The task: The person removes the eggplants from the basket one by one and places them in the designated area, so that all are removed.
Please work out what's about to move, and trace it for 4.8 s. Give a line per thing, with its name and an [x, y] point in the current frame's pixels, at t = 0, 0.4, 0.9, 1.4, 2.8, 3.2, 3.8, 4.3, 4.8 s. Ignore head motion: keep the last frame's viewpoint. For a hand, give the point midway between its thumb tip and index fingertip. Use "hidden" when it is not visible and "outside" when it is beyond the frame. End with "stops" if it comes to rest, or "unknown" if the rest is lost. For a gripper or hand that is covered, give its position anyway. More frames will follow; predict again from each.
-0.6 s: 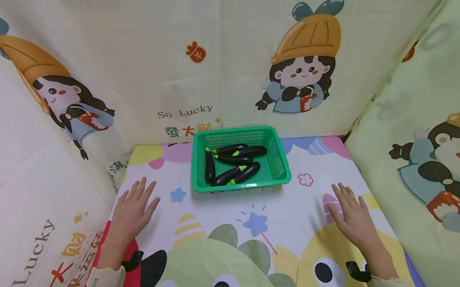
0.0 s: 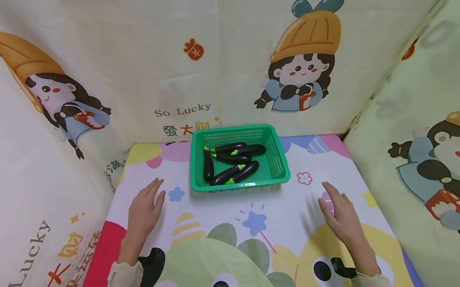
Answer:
left hand: [161, 189] [165, 184] [171, 182] [176, 181] [189, 177] stops
right hand: [323, 193] [315, 188] [303, 181] [288, 177] [253, 168] [249, 168] [244, 169] [239, 173] [237, 176]

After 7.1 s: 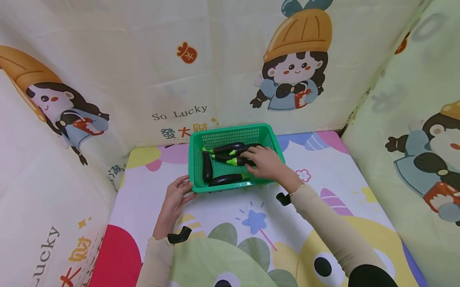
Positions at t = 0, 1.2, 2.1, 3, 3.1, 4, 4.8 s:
dark purple eggplant: [246, 162] [283, 157] [310, 166] [321, 172] [323, 172] [338, 177] [336, 178]
right hand: [243, 161] [283, 145] [313, 155] [325, 162] [326, 162] [341, 167] [339, 169]

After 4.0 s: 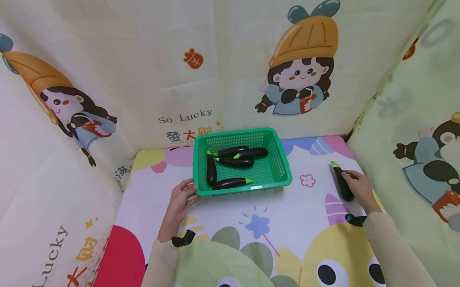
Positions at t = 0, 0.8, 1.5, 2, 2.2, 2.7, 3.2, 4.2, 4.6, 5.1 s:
right hand: [346, 172] [345, 175] [347, 175] [349, 171] [348, 167] [336, 159] [320, 153] [288, 150] [278, 148] [266, 147]

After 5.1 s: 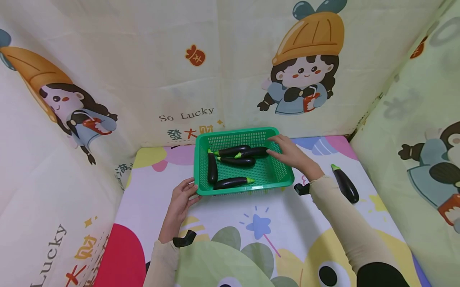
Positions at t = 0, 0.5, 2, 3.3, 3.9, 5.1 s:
dark purple eggplant: [254, 152] [254, 152] [250, 152] [249, 150] [248, 144] [261, 141]
right hand: [268, 146] [259, 147] [251, 152] [252, 151] [250, 146] [263, 143]

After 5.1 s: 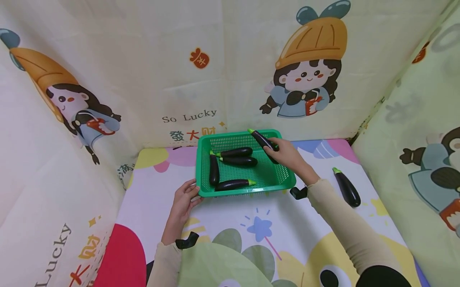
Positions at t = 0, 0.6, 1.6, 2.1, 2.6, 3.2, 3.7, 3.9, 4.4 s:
dark purple eggplant: [264, 143] [280, 144] [304, 160] [315, 168] [327, 175] [333, 182] stops
right hand: [265, 146] [282, 147] [308, 162] [318, 172] [332, 180] [339, 189] stops

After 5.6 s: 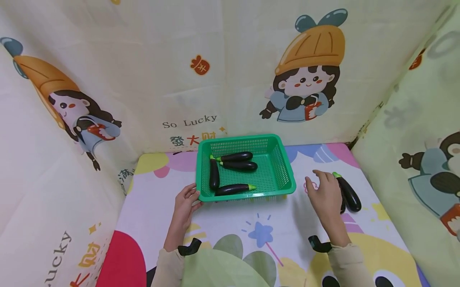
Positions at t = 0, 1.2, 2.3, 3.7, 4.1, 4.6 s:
right hand: [312, 176] [261, 176] [236, 182] [230, 189] stops

